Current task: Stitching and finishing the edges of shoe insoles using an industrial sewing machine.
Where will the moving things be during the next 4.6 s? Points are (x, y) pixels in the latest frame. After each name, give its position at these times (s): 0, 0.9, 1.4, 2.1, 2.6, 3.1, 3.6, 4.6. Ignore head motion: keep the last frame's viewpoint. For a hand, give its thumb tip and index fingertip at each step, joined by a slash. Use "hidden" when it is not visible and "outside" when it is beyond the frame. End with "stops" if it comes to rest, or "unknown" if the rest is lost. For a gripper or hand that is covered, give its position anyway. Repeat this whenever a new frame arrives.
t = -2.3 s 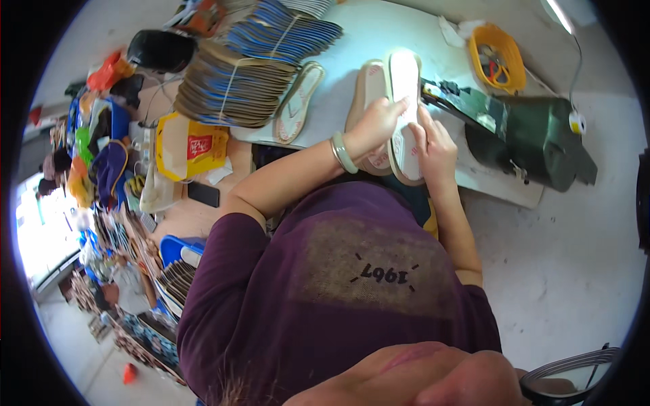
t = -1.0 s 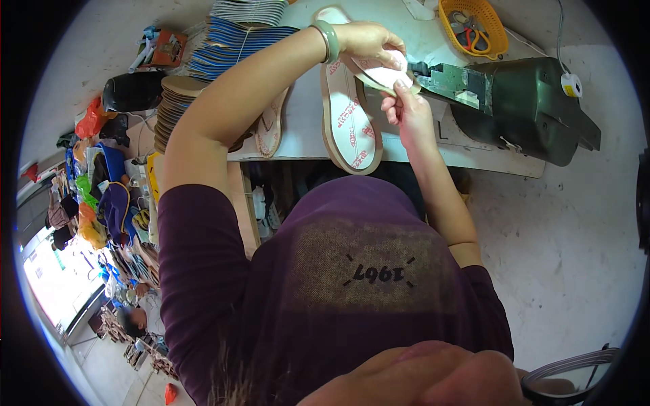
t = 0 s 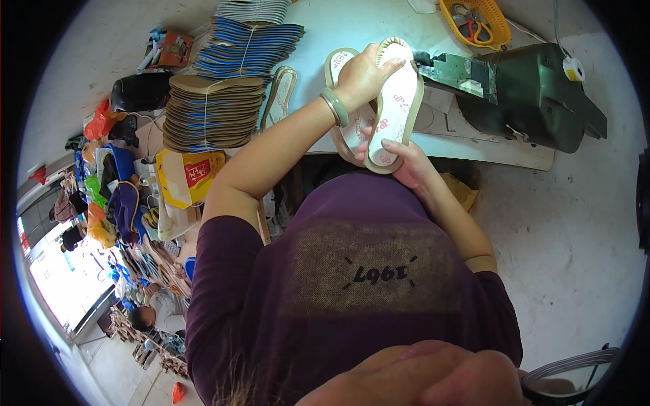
white insole with tan edging: (396, 105) (403, 67) (386, 62) (388, 117) (404, 88) (353, 80) (303, 101) (290, 113)
left hand: (402, 62)/(382, 55) (402, 28)/outside (397, 55)/(392, 48) (399, 69)/(388, 47) (401, 41)/(385, 33) (345, 37)/(355, 43) (315, 64)/(327, 66) (294, 83)/(284, 73)
right hand: (384, 141)/(365, 132) (413, 91)/(399, 100) (403, 69)/(389, 79) (390, 118)/(381, 110) (420, 96)/(410, 94) (381, 60)/(365, 63) (341, 68)/(325, 65) (347, 135)/(351, 102)

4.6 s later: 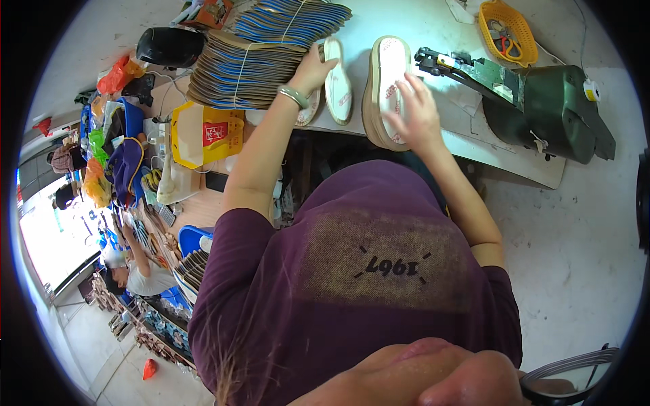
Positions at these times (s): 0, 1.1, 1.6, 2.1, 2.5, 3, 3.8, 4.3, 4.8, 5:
white insole with tan edging: (337, 81) (327, 70) stops
white insole with tan edging: (392, 89) (428, 77) (437, 60) (422, 57) (409, 68) (409, 92) (443, 82) (444, 65) (430, 58) (421, 57)
left hand: (337, 59)/(328, 49) (429, 59)/(427, 56) (439, 37)/(431, 39) (443, 56)/(445, 49) (435, 54)/(430, 49) (433, 61)/(426, 50) (439, 42)/(420, 39) (442, 45)/(443, 24) (446, 53)/(440, 48) (441, 56)/(437, 50)
right hand: (387, 113)/(399, 83) (438, 83)/(445, 65) (436, 98)/(426, 94) (446, 70)/(435, 75) (450, 66)/(441, 78) (453, 69)/(445, 82) (445, 126)/(428, 126) (455, 84)/(441, 90) (448, 66)/(435, 74) (450, 65)/(440, 74)

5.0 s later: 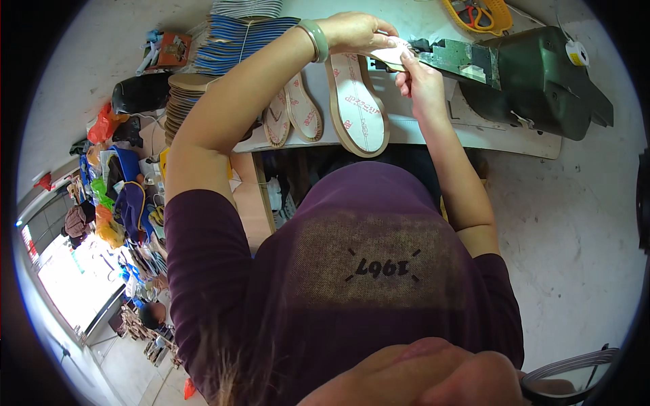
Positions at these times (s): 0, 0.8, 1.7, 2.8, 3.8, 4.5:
white insole with tan edging: (374, 53) (398, 92) (355, 54) (307, 72) (316, 97) (306, 76)
left hand: (393, 47)/(390, 40) (399, 48)/(383, 33) (338, 36)/(358, 37) (292, 72)/(313, 72) (279, 64)/(286, 54) (299, 79)/(290, 75)
right hand: (404, 55)/(396, 67) (407, 106)/(400, 100) (374, 42)/(361, 35) (312, 78)/(305, 69) (318, 48)/(296, 48) (311, 62)/(308, 69)

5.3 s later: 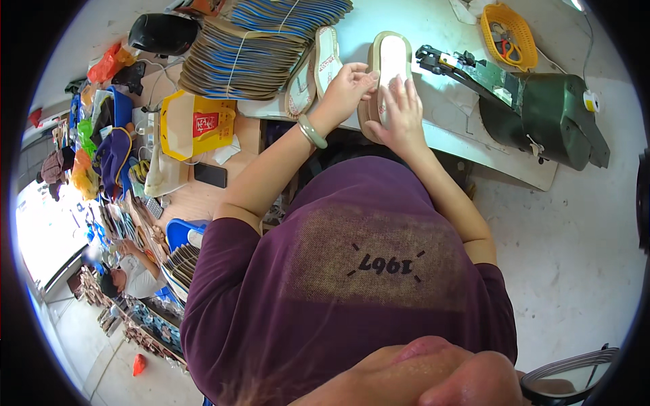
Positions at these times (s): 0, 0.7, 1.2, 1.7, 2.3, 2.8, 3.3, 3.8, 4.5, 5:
white insole with tan edging: (392, 83) (424, 84) (448, 71) (444, 54) (424, 47) (422, 61) (435, 89) (454, 74) (453, 52) (440, 49)
left hand: (373, 73)/(371, 73) (422, 84)/(423, 89) (448, 62)/(445, 53) (437, 25)/(425, 17) (440, 51)/(440, 42) (435, 55)/(426, 45) (444, 62)/(430, 49) (444, 40)/(420, 34) (448, 62)/(451, 49) (445, 52)/(443, 45)
right hand: (379, 119)/(383, 88) (423, 97)/(426, 79) (457, 83)/(462, 71) (437, 90)/(423, 89) (448, 67)/(435, 74) (452, 67)/(440, 75) (435, 99)/(424, 99) (442, 127)/(428, 121) (449, 74)/(435, 78) (452, 64)/(439, 72)

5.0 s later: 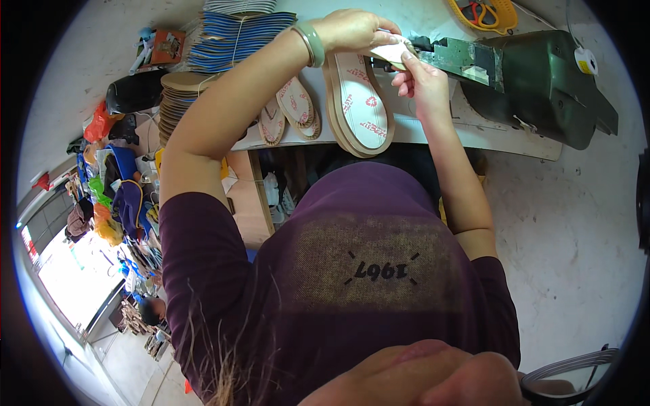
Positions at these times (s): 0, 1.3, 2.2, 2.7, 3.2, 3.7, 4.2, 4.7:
white insole with tan edging: (376, 49) (350, 63) (295, 88) stops
white insole with tan edging: (360, 99) (360, 99) (328, 106) (309, 112) (358, 94) (388, 61) (378, 60) (334, 46)
left hand: (395, 42)/(395, 32) (347, 12)/(350, 15) (320, 79)/(316, 86) (321, 86)/(329, 89) (371, 83)/(378, 90) (398, 49)/(391, 37) (375, 47)/(377, 42) (343, 55)/(355, 46)
right hand: (406, 54)/(394, 66) (377, 99)/(382, 78) (346, 131)/(338, 98) (337, 140)/(333, 104) (377, 93)/(381, 72) (414, 69)/(418, 53) (402, 73)/(403, 59) (369, 79)/(378, 50)

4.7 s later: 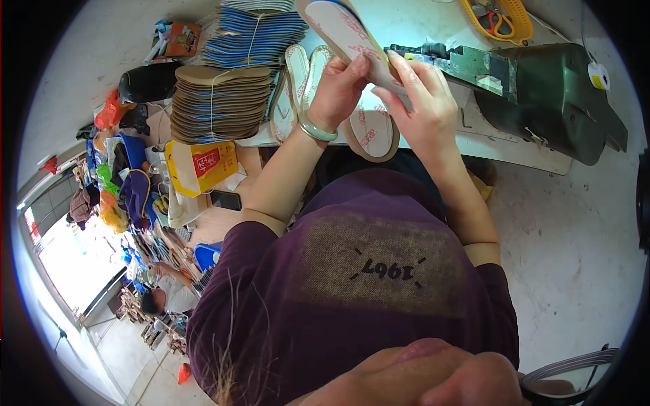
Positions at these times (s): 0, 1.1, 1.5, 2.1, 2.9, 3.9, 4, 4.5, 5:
white insole with tan edging: (355, 49) (416, 72) (400, 54) (374, 53) (407, 100) (410, 54) (407, 52) (390, 56) (401, 109)
left hand: (360, 57)/(372, 50) (414, 50)/(409, 41) (392, 15)/(378, 7) (409, 45)/(407, 37) (414, 57)/(396, 45) (418, 48)/(420, 27) (417, 51)/(422, 35) (409, 48)/(411, 40) (414, 61)/(402, 42)
right hand: (384, 84)/(395, 54) (432, 83)/(437, 72) (406, 94)/(393, 92) (417, 62)/(407, 74) (401, 122)/(387, 116) (423, 78)/(407, 89) (419, 70)/(402, 81) (424, 62)/(409, 74) (405, 122)/(403, 107)

